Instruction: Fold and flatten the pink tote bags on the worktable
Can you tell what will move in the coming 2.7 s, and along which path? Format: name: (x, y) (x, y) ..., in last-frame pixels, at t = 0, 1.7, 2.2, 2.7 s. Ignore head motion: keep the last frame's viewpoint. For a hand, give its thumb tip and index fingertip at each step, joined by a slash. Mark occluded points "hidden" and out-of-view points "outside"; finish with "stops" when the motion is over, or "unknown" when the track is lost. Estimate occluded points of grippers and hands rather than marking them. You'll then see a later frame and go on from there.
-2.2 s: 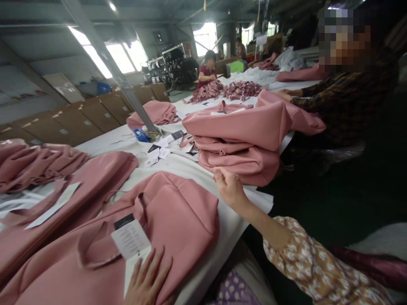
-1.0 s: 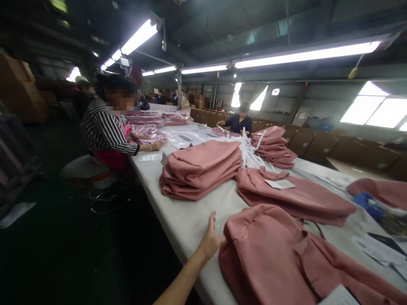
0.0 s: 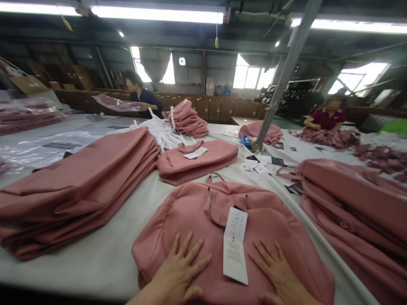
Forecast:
pink tote bag with tags: (232, 241) hidden (224, 205) (221, 195)

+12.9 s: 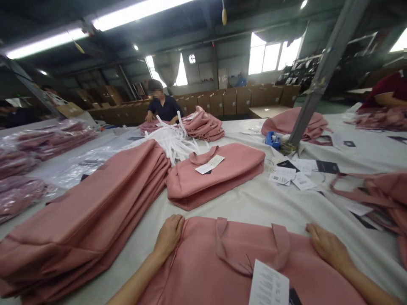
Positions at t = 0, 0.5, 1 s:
pink tote bag with tags: (245, 269) (240, 257) (252, 293)
left hand: (183, 216)/(184, 221) (230, 221)/(228, 217) (225, 220)/(223, 223)
right hand: (311, 233)/(305, 233) (310, 238)/(303, 231) (307, 222)/(302, 224)

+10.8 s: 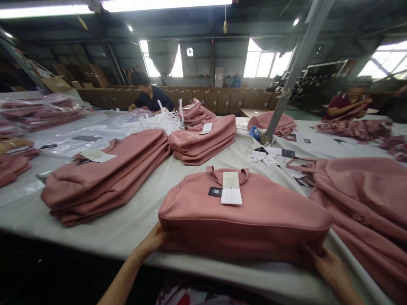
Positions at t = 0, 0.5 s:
left hand: (178, 223)/(177, 210) (177, 224)/(173, 219)

